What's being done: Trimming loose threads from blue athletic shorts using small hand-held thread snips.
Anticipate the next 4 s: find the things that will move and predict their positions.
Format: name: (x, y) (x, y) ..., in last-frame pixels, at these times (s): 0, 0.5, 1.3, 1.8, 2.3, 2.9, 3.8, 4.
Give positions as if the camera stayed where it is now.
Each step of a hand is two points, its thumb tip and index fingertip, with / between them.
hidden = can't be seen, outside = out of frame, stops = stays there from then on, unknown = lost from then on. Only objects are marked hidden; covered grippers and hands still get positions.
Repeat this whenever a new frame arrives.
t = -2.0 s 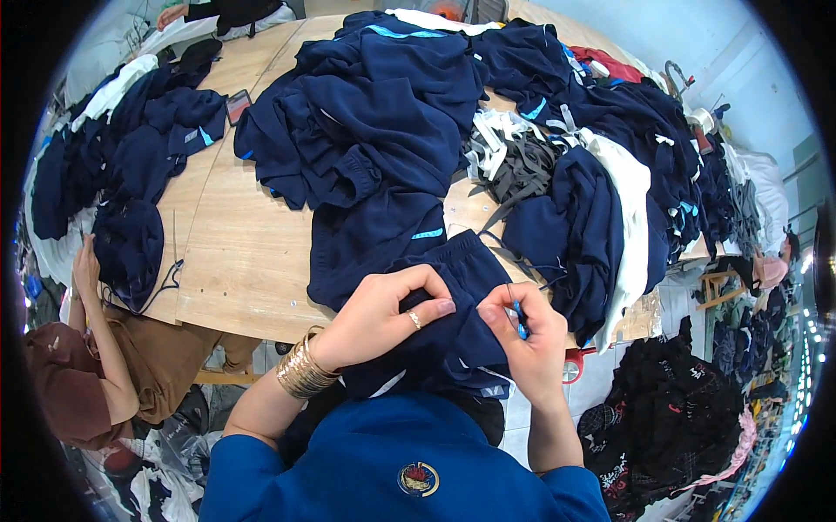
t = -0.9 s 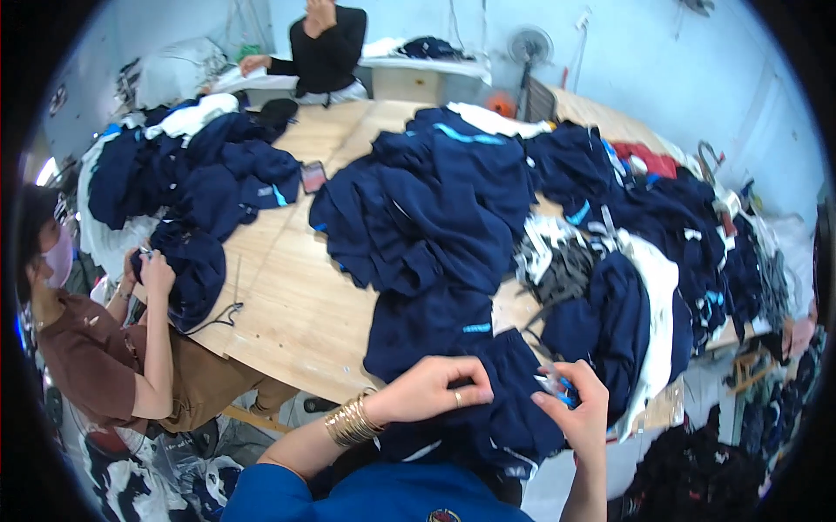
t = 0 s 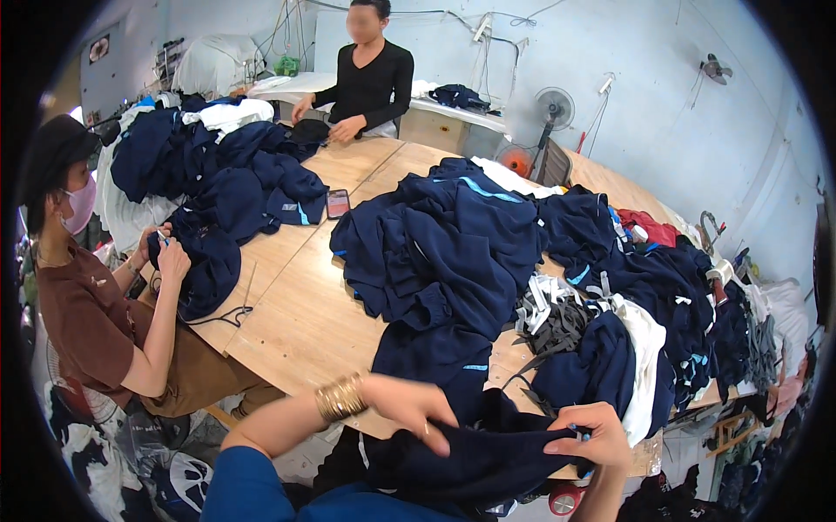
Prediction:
blue-handled thread snips: (579, 435) (611, 371) (512, 437) (510, 434) (546, 431) (496, 391) (581, 400) (578, 414)
navy shorts with white trim: (470, 459) (467, 359) (430, 377) (431, 371) (435, 371) (411, 368) (220, 160) (220, 160)
left hand: (444, 446)/(448, 428) (392, 280)/(412, 272) (412, 416)/(420, 407) (412, 407)/(421, 401) (359, 352)/(349, 323) (460, 417)/(456, 377) (283, 137)/(280, 135) (367, 250)/(374, 246)
right hand: (539, 450)/(547, 434) (603, 366)/(610, 357) (506, 437)/(502, 419) (505, 435)/(502, 417) (537, 425)/(539, 421) (469, 396)/(475, 384) (561, 389)/(560, 378) (557, 410)/(557, 403)

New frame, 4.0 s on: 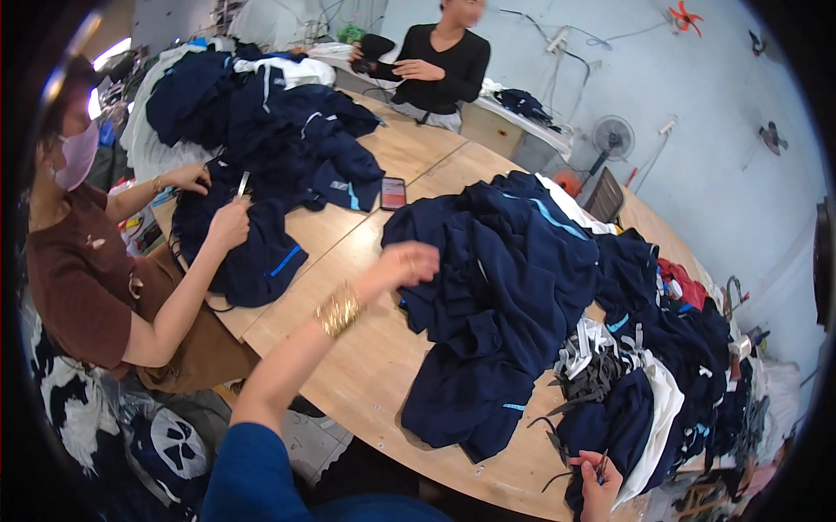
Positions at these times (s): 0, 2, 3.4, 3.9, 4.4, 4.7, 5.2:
blue-handled thread snips: (601, 468) (609, 472) (549, 471) (547, 472) (505, 505) (519, 489) (536, 488)
navy shorts with light blue trim: (470, 389) (602, 409) (510, 403) (499, 406) (474, 403) (488, 407) (499, 411)
right hand: (584, 462)/(584, 453) (605, 468)/(615, 464) (541, 464)/(550, 455) (534, 471)/(535, 470) (503, 504)/(506, 495) (516, 489)/(521, 477) (524, 482)/(531, 473)

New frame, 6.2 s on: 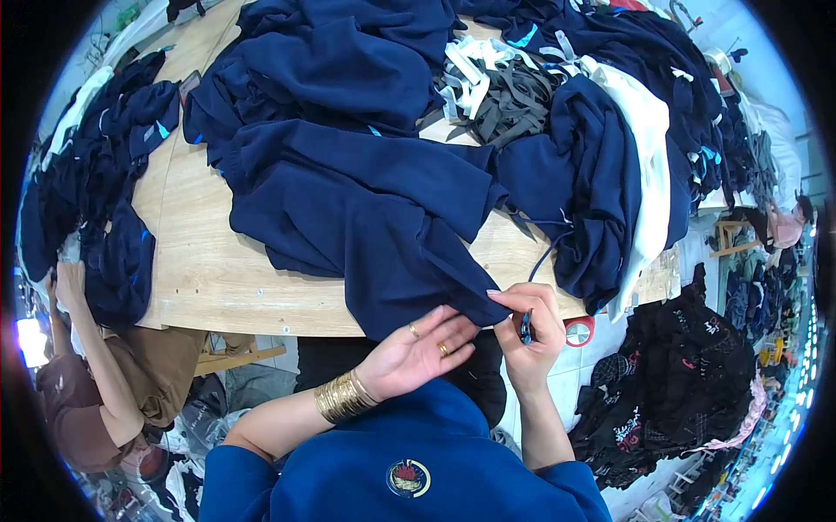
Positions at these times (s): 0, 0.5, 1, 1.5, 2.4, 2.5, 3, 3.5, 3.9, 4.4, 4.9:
blue-handled thread snips: (525, 325) (521, 296) (472, 317) (475, 316) (468, 322) (474, 319) (516, 317) (498, 331) (516, 293) (517, 281) (533, 288)
left hand: (429, 304)/(458, 309) (409, 308)/(404, 278) (414, 313)/(408, 293) (417, 315)/(411, 294) (418, 308)/(420, 296) (417, 310)/(418, 296) (426, 321)/(432, 303) (423, 316)/(418, 299) (387, 295)/(408, 282) (406, 293)/(418, 297) (420, 304)/(429, 291)
right hand: (500, 322)/(497, 296) (495, 306)/(513, 280) (464, 327)/(481, 309) (464, 326)/(480, 309) (462, 330)/(477, 314) (466, 328)/(482, 311) (492, 300)/(496, 296) (461, 321)/(465, 297) (477, 296)/(472, 298) (485, 286)/(481, 290) (493, 288)/(489, 295)

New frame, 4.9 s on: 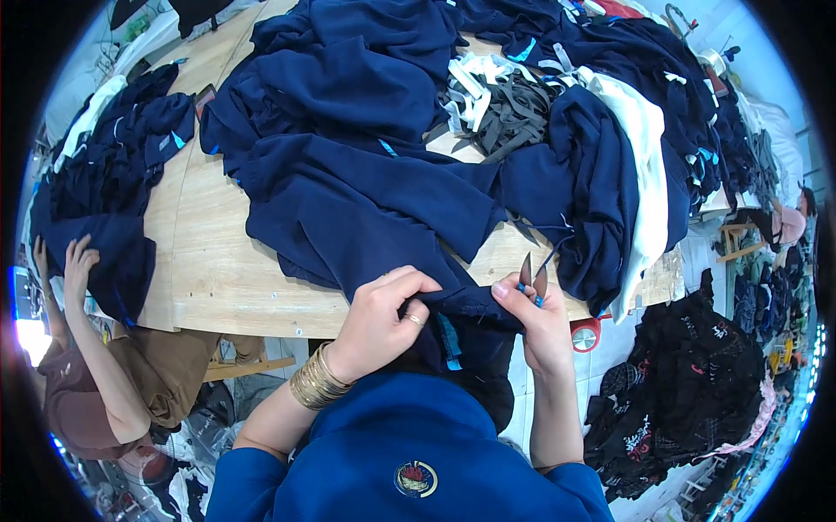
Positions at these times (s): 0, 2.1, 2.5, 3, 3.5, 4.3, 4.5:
blue-handled thread snips: (533, 284) (526, 311) (486, 327) (482, 330) (511, 322) (525, 317) (540, 312)
left hand: (426, 302)/(435, 290) (444, 313)/(452, 305) (434, 308)/(441, 314) (440, 315)/(435, 320) (435, 312)/(435, 322) (431, 309)/(429, 306) (428, 305)/(427, 279)
right hand: (495, 285)/(491, 292) (497, 314)/(511, 298) (468, 335)/(493, 313) (468, 337)/(492, 319) (475, 332)/(496, 311) (489, 306)/(493, 306) (503, 300)/(510, 294)

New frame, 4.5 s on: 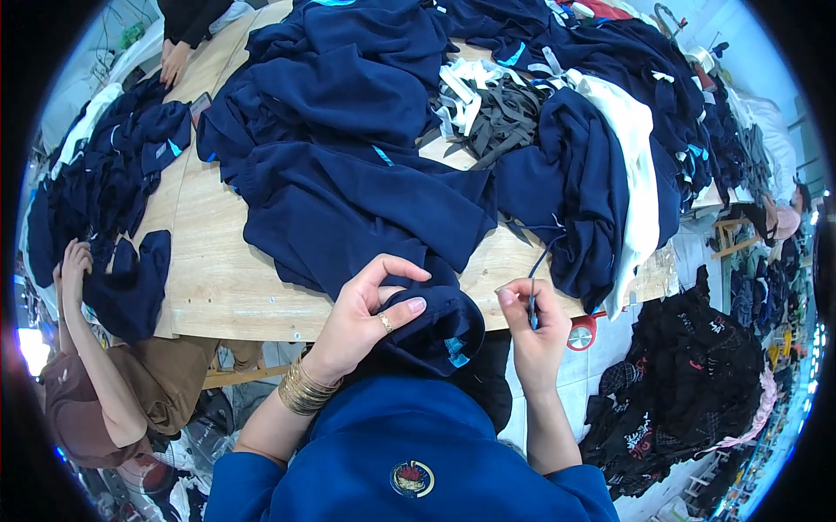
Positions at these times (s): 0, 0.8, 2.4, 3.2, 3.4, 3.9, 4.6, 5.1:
blue-handled thread snips: (533, 308) (478, 349) (481, 327) (475, 345) (506, 336) (492, 321) (469, 331) (465, 333)
left hand: (423, 303)/(422, 279) (432, 317)/(428, 277) (438, 321)/(431, 273) (441, 332)/(440, 277) (442, 334)/(441, 280) (429, 324)/(430, 269) stops
right hand: (496, 298)/(503, 292) (457, 326)/(463, 312) (462, 332)/(486, 322) (464, 325)/(469, 309) (476, 321)/(476, 317) (473, 330)/(492, 311) (459, 345)/(478, 325) (459, 343)/(476, 327)

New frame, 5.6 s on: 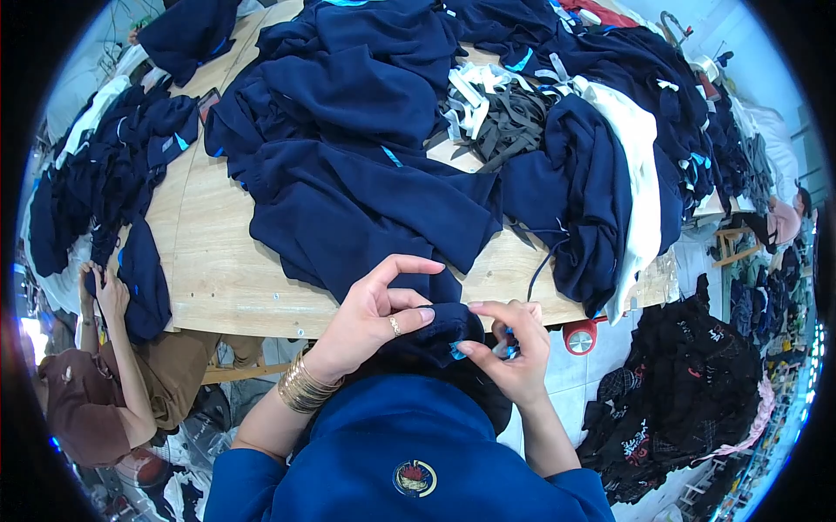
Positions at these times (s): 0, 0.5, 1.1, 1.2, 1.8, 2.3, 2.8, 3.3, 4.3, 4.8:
blue-handled thread snips: (506, 339) (523, 335) (471, 329) (469, 326) (507, 331) (537, 342) (488, 343) (455, 367) (472, 330) (471, 326)
right hand: (457, 347)/(474, 307) (478, 331)/(487, 323) (448, 335)/(477, 321) (448, 332)/(476, 321) (463, 331)/(482, 302) (508, 328)/(510, 321) (450, 332)/(461, 325) (436, 378)/(443, 354) (461, 338)/(484, 324) (458, 334)/(480, 319)

